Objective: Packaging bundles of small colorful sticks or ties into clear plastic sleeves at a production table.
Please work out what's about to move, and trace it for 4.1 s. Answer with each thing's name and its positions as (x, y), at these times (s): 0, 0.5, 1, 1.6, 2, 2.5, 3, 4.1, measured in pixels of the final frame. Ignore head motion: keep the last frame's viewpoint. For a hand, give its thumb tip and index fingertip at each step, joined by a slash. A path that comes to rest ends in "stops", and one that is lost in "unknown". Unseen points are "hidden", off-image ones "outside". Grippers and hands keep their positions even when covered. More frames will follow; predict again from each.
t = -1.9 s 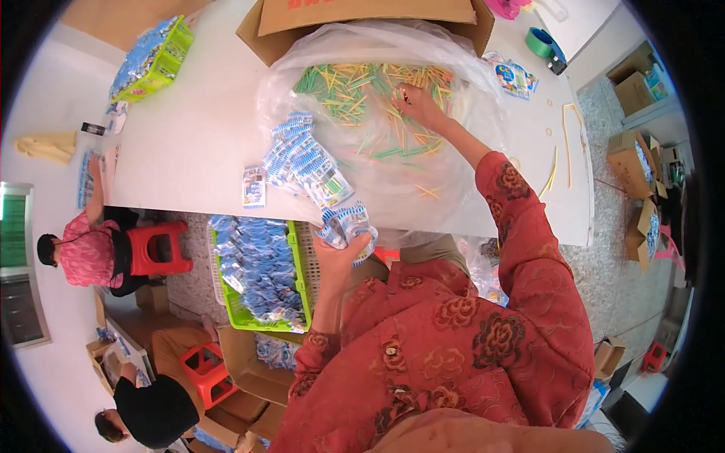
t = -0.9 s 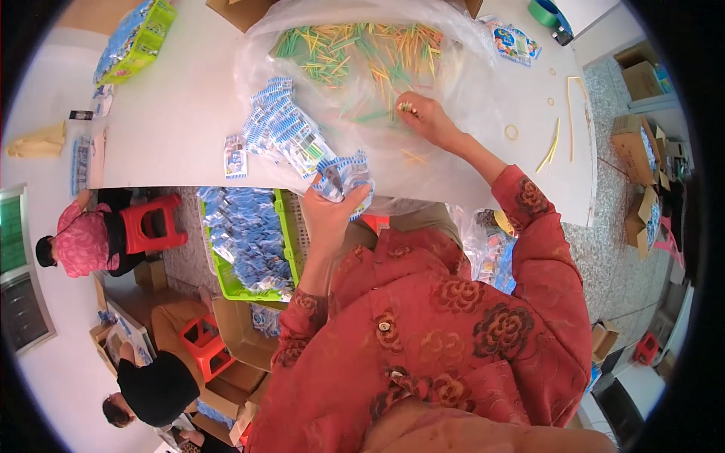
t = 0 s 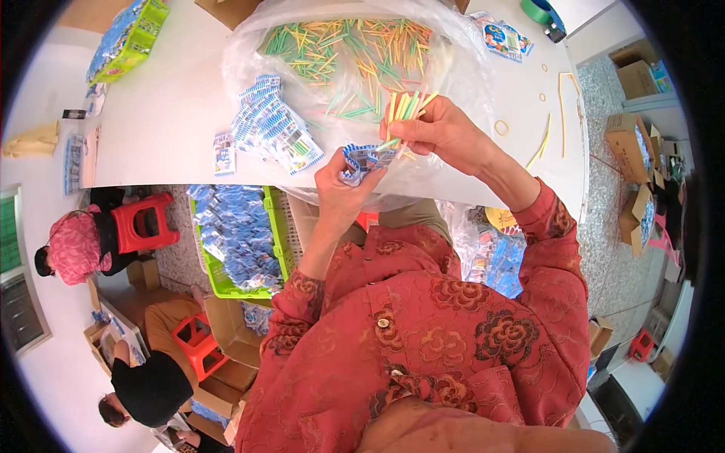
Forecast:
stack of blue-and-white plastic sleeves: (362, 162) (364, 167) (366, 166) (367, 164) (366, 162) (371, 118) (370, 94) (365, 103)
bundle of mostly yellow sticks: (404, 112) (405, 115) (411, 113) (421, 143) (419, 152) (413, 80) (396, 57) (375, 72)
left hand: (380, 170)/(369, 160) (381, 176)/(368, 164) (384, 175)/(371, 165) (391, 176)/(379, 159) (392, 173)/(381, 158) (392, 131)/(382, 113) (392, 107)/(382, 85) (388, 119)/(382, 95)
right hand: (393, 128)/(384, 133) (392, 132)/(387, 139) (399, 130)/(392, 136) (399, 146)/(394, 136) (402, 157)/(394, 149) (394, 92)/(390, 96) (386, 64)/(380, 77) (389, 74)/(364, 64)

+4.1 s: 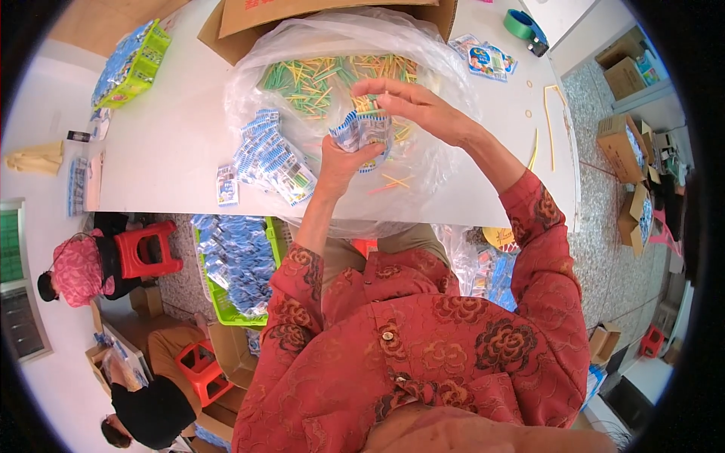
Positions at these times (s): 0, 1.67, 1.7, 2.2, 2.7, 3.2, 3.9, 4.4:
stack of blue-and-white plastic sleeves: (358, 135) (285, 226) (284, 230) (295, 224) (310, 223) (310, 228) (320, 220) (313, 220)
blue-and-white plastic sleeve: (373, 131) (319, 171) (313, 174) (294, 184) stops
left hand: (380, 149)/(373, 126) (298, 223)/(296, 213) (297, 226)/(294, 216) (315, 225)/(303, 210) (327, 228)/(319, 210) (331, 227)/(324, 215) (333, 225)/(324, 211) (325, 226)/(311, 210)
right hand: (378, 107)/(355, 98) (325, 158)/(323, 156) (320, 161)/(318, 158) (302, 205)/(299, 192) (327, 211)/(326, 202) (336, 222)/(318, 204) (352, 144)/(350, 142) (358, 81)/(358, 75)

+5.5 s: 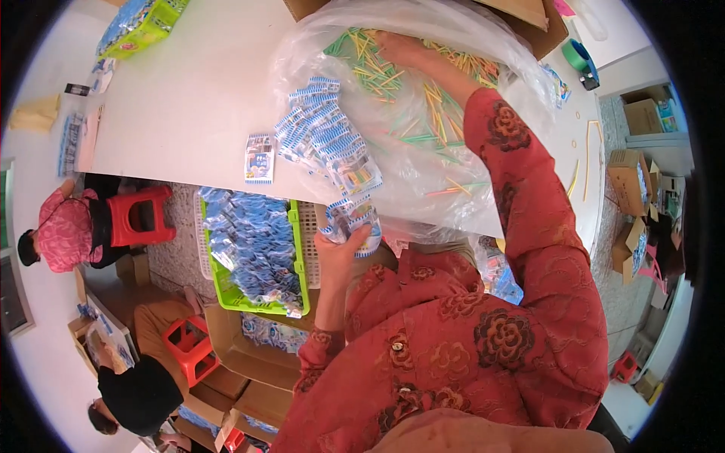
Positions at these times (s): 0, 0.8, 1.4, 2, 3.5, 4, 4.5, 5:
stack of blue-and-white plastic sleeves: (350, 221) (360, 218) (358, 219) (371, 223) (449, 162) (454, 165) (454, 168) (454, 171)
bundle of green and orange sticks: hidden hidden hidden (437, 60) (514, 140) (507, 137) stops
left hand: (366, 229)/(351, 209) (374, 228)/(355, 202) (373, 228)/(356, 204) (387, 232)/(374, 210) (462, 177)/(458, 163) (467, 179)/(464, 165) (464, 184)/(462, 170) (461, 182)/(457, 173)
right hand: (377, 53)/(377, 44) (387, 70)/(379, 68) (382, 69)/(378, 68) (429, 77)/(431, 75) (504, 160)/(496, 153) stops

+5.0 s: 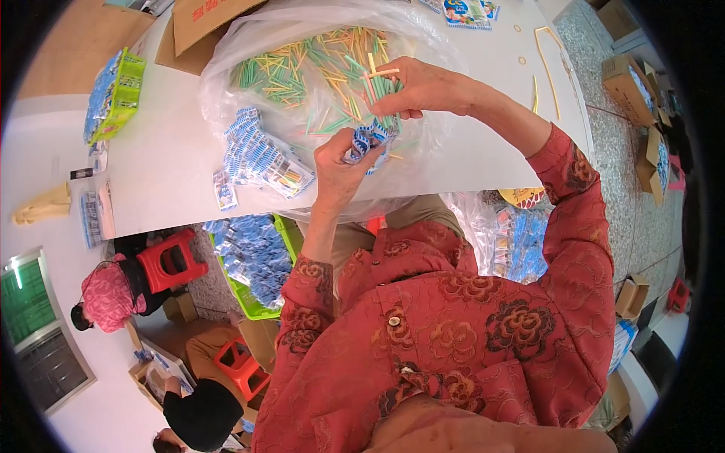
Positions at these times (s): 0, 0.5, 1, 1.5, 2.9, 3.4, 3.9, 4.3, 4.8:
stack of blue-and-white plastic sleeves: (365, 143) (360, 145) (349, 131) (335, 127) (282, 216) (301, 205) (297, 201) (297, 204) (301, 209)
bundle of green and orange sticks: (382, 87) (369, 85) (370, 97) (358, 96) hidden hidden hidden hidden hidden
blue-and-white plastic sleeve: hidden hidden hidden (365, 127) (305, 175) (290, 171) stops
left hand: (377, 150)/(367, 143) (373, 148)/(363, 139) (375, 138)/(361, 117) (365, 133)/(352, 112) (296, 215)/(287, 206) (319, 205)/(311, 193) (317, 205)/(308, 193) (325, 203)/(315, 191) (325, 213)/(316, 197)
right hand: (373, 113)/(381, 109) (366, 112)/(376, 111) (367, 107)/(358, 93) (378, 104)/(370, 98) (293, 162)/(288, 150) (305, 191)/(309, 180) (313, 196)/(297, 179) (318, 193)/(305, 185) (327, 186)/(320, 178)

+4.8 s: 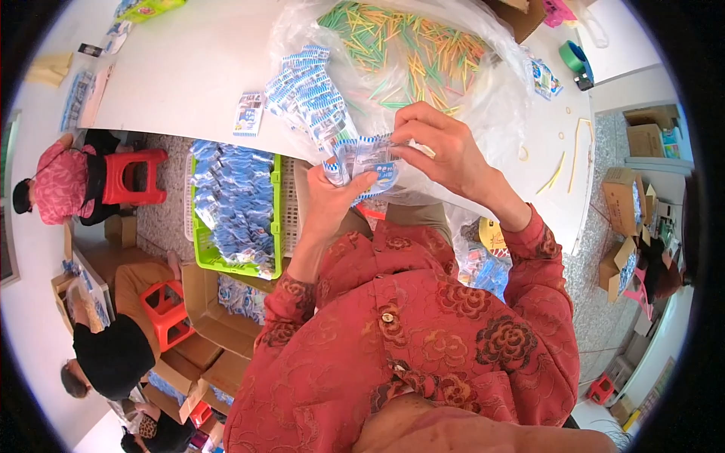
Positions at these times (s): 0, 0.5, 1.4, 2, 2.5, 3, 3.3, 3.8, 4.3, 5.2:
stack of blue-and-white plastic sleeves: (356, 163) (364, 166) (352, 158) (330, 144) (310, 147) (315, 148) (314, 149) (321, 156) (356, 149) (396, 139)
bundle of green sticks: hidden hidden hidden hidden hidden hidden hidden hidden (436, 86) (467, 107)
left hand: (374, 178)/(370, 159) (379, 176)/(378, 163) (372, 168)/(371, 159) (355, 148)/(352, 142) (325, 152)/(312, 134) (330, 158)/(321, 143) (329, 157)/(322, 143) (335, 167)/(326, 150) (377, 156)/(371, 140) (413, 151)/(409, 138)
right hand: (400, 152)/(401, 141) (398, 170)/(398, 161) (393, 172)/(386, 164) (363, 141)/(361, 133) (339, 28)/(334, 27) (320, 32)/(311, 27) (319, 31)/(310, 26) (361, 21)/(355, 18) (429, 88)/(439, 87) (454, 123)/(451, 113)

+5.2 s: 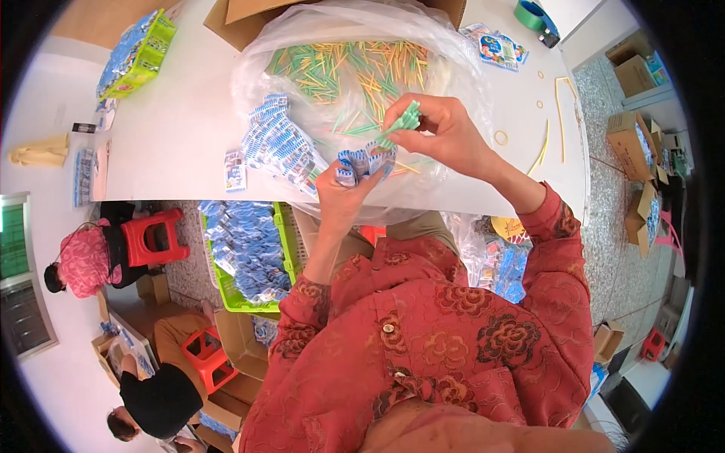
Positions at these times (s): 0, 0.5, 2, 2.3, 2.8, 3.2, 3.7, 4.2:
stack of blue-and-white plastic sleeves: (359, 166) (359, 157) (360, 147) (341, 157) (296, 235) (292, 236) (322, 219) (335, 216)
bundle of green sticks: (404, 120) (394, 126) (387, 118) hidden hidden hidden hidden hidden
blue-and-white plastic sleeve: hidden hidden (386, 144) (404, 122) (328, 164) (317, 178) stops
left hand: (377, 173)/(372, 162) (382, 165)/(377, 155) (379, 154)/(373, 136) (363, 159)/(357, 144) (301, 229)/(302, 222) (301, 230)/(300, 222) (342, 221)/(339, 209) (349, 219)/(345, 205)
right hand: (395, 140)/(391, 131) (393, 146)/(385, 136) (408, 133)/(395, 124) (422, 112)/(413, 106) (335, 148)/(334, 145) (329, 152)/(326, 139) (334, 210)/(331, 196) (354, 210)/(352, 196)

